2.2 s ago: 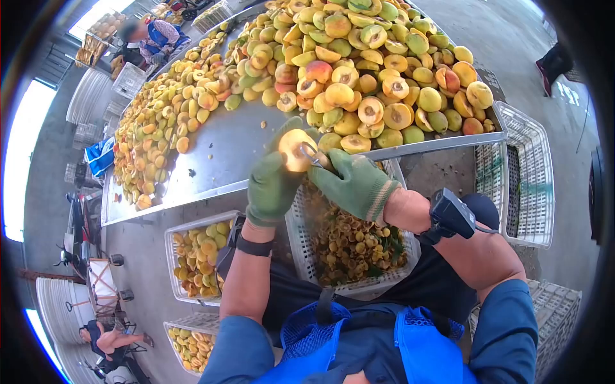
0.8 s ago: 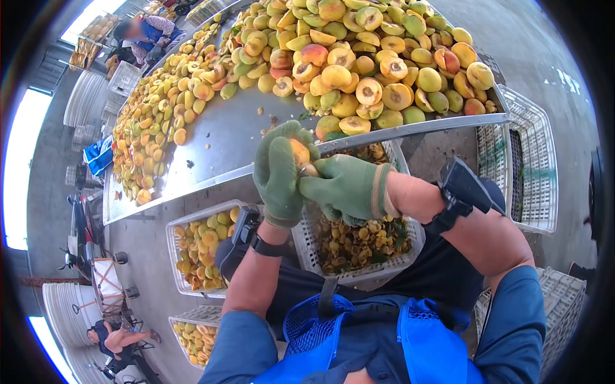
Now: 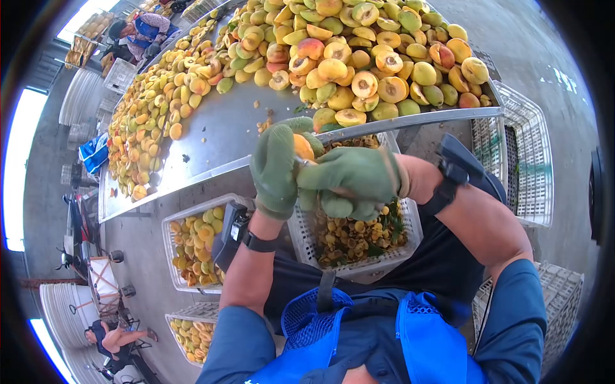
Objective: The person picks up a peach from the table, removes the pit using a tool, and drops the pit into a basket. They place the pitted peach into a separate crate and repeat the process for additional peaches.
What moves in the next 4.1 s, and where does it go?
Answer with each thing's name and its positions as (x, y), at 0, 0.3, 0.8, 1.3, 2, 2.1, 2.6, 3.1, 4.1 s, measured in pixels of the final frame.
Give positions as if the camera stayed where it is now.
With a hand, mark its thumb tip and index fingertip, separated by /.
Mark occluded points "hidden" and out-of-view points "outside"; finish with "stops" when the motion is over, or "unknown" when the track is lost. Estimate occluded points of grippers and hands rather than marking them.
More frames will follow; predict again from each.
metal pitting tool with wooden handle: (304, 163) (306, 169) (336, 207) (367, 216) (336, 131) (325, 132) (304, 154) (307, 162) (314, 165)
orange-yellow peach half: (302, 149) (308, 153) (271, 157) hidden hidden hidden hidden hidden hidden
yellow-green peach half: (279, 81) (279, 81) (279, 81) (279, 81) (280, 113) (286, 121) (292, 148) (300, 145) (308, 149)
left hand: (283, 132)/(305, 125) (298, 141)/(313, 133) (241, 132)/(283, 131) (237, 125)/(231, 115) (275, 100)/(287, 96) (272, 103)/(293, 98) (272, 135)/(290, 127) (291, 138)/(289, 125) (302, 143)/(299, 128)
right hand: (302, 177)/(315, 210) (307, 186)/(317, 217) (336, 220)/(362, 218) (375, 228)/(374, 222) (332, 149)/(339, 151) (321, 152)/(329, 152) (302, 171)/(308, 160) (304, 178)/(306, 176) (316, 181)/(321, 175)

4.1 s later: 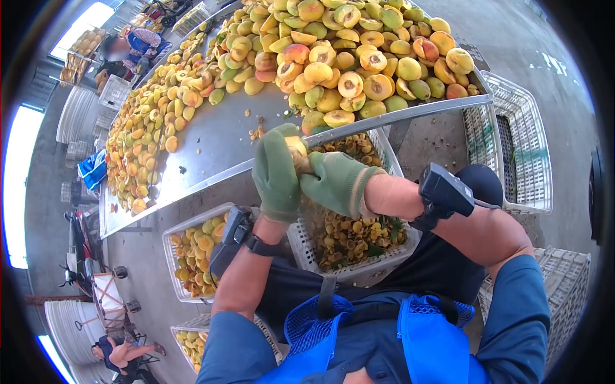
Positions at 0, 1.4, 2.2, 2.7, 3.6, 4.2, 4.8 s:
metal pitting tool with wooden handle: (304, 165) (305, 165) (315, 164) (321, 167) (315, 153) (314, 155) (333, 167)
yellow-green peach half: (296, 150) (296, 148) (310, 149) (320, 152) (307, 139) (310, 139) hidden
left hand: (288, 143)/(287, 131) (271, 139)/(289, 128) (287, 127)/(315, 134) (311, 139)/(319, 140) (282, 124)/(306, 117) (298, 123)/(313, 124) (328, 149)/(330, 141)
right hand: (306, 181)/(311, 175) (301, 184)/(305, 183) (308, 196)/(316, 200) (317, 189)/(326, 199) (313, 171)/(327, 181) (313, 178)/(320, 190) (326, 193)/(333, 201)

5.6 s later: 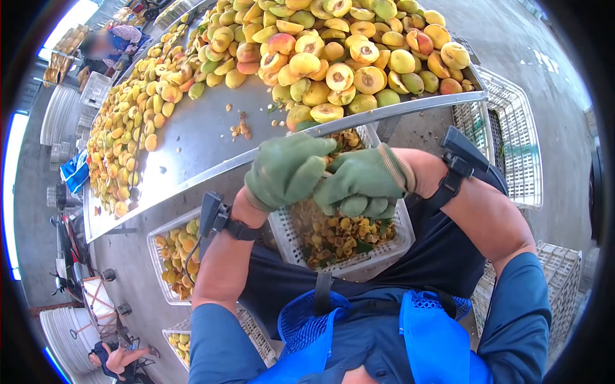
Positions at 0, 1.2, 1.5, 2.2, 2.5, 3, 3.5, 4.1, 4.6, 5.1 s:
metal pitting tool with wooden handle: (327, 175) (316, 170) (319, 176) (326, 181) (326, 213) (335, 207) (342, 200) (338, 167) (334, 135) (304, 109)
yellow-green peach half: hidden (307, 159) (311, 162) (320, 170) (287, 152) (246, 166) hidden hidden hidden hidden
yellow peach half with blush: (300, 117) (300, 117) (300, 117) (300, 117) (300, 117) (300, 117) (300, 117) (287, 112) (274, 108) (263, 131)
left hand: (322, 163)/(326, 148) (279, 134)/(324, 140) (295, 136)/(326, 149) (319, 148)/(332, 158) (276, 118)/(311, 133) (223, 138)/(257, 138) (165, 235)/(162, 225) (310, 113)/(292, 111) (262, 94)/(272, 87) (242, 106)/(289, 107)
right hand: (326, 203)/(335, 212) (317, 196)/(335, 211) (318, 199)/(329, 205) (323, 211)/(327, 215) (333, 234)/(351, 239) (358, 217)/(355, 208) (350, 215)/(349, 206) (370, 206)/(375, 200) (336, 139)/(348, 144) (296, 124)/(302, 137)

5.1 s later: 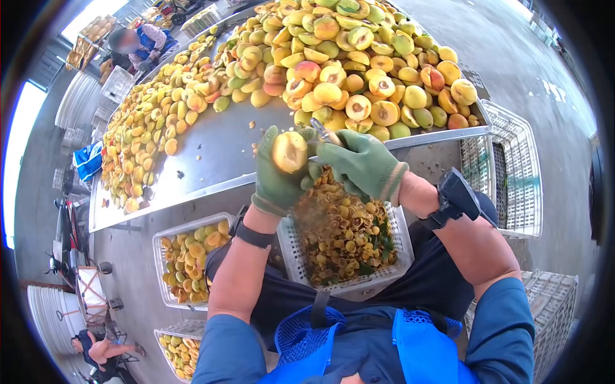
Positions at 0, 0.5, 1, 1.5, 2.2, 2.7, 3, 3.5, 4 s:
metal pitting tool with wooden handle: (329, 137) (328, 142) (325, 167) (327, 168) (326, 182) (329, 189) (329, 190) (330, 197) (337, 227)
yellow peach half with blush: (289, 152) (310, 162) (298, 162) (320, 166) (325, 167) (323, 180) (326, 175) (325, 179) (269, 176)
left hand: (273, 127)/(314, 133) (294, 140)/(328, 144) (267, 139)/(308, 137) (301, 150)/(325, 144) (308, 150)/(325, 147) (331, 171)/(337, 165) (306, 147)/(329, 153) (310, 149)/(331, 159) (231, 151)/(274, 148)
right hand: (321, 149)/(324, 161) (322, 157)/(333, 148) (323, 178)/(334, 173) (331, 182)/(335, 168) (326, 200)/(326, 204) (331, 216)/(330, 217) (332, 215)/(337, 226) (326, 221)/(335, 232) (346, 248)/(357, 246)

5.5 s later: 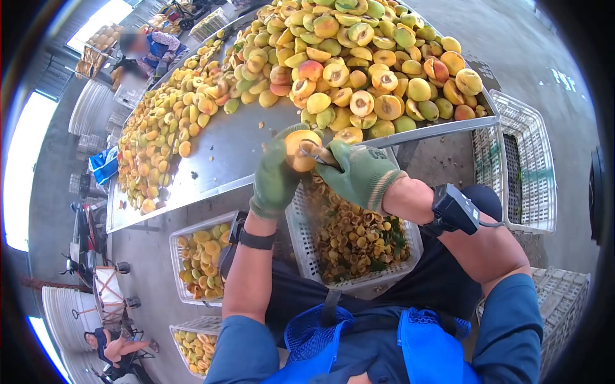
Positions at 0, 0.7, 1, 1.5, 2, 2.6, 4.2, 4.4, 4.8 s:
metal pitting tool with wooden handle: (323, 156) (317, 168) (316, 172) (317, 179) (318, 182) (314, 187) hidden (352, 221) (360, 192)
orange-yellow peach half: (302, 150) (303, 157) (306, 156) (307, 165) (312, 164) (310, 170) hidden hidden hidden
yellow peach half: (319, 102) (319, 102) (319, 102) (319, 102) (319, 102) (319, 102) (319, 102) (319, 102) (312, 114)
left hand: (307, 157)/(304, 133) (287, 147)/(296, 131) (288, 148)/(293, 131) (286, 149)/(305, 139) (295, 153)/(303, 142) (298, 163)/(320, 154) (226, 214)/(213, 203) (212, 202)/(194, 196) (333, 97)/(312, 86)
right hand: (322, 170)/(334, 164) (314, 182)/(324, 177) (314, 189)/(324, 186) (309, 196)/(319, 211) (311, 200)/(324, 204) (322, 191)/(325, 218) (344, 227)/(369, 224) (352, 238)/(361, 226) (365, 202)/(370, 197)

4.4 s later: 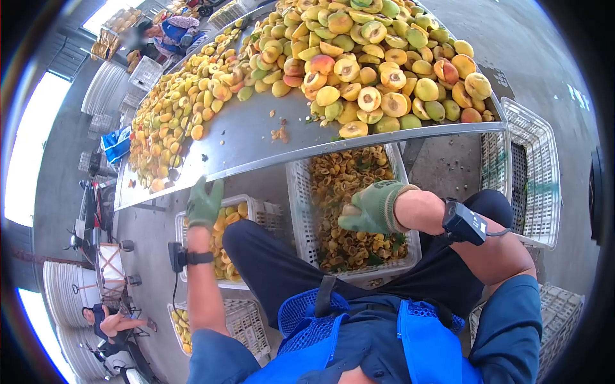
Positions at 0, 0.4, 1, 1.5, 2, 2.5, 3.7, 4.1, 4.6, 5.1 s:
metal pitting tool with wooden handle: (350, 210) (360, 182) (330, 137) (325, 134) (319, 147) (316, 155) (316, 170) (303, 170) (322, 198) (344, 127)
yellow peach half: (328, 95) (318, 107) (304, 127) (306, 141) (306, 142) (309, 145) (314, 155) (308, 155) (250, 179) hidden
left hand: (219, 184)/(203, 177) (341, 91)/(323, 79) (313, 134)/(311, 113) (294, 128)/(311, 120) (286, 131)/(306, 123) (289, 130)/(302, 123) (291, 139)/(313, 137) (289, 149)/(314, 134) (228, 161)/(256, 156) (212, 211)/(213, 200)
right hand: (348, 226)/(358, 216) (362, 192)/(369, 189) (330, 151)/(341, 148) (319, 145)/(331, 138) (316, 159)/(326, 153) (311, 171)/(317, 169) (311, 181)/(325, 203) (312, 171)/(314, 197) (328, 201)/(354, 202) (426, 91)/(417, 94)

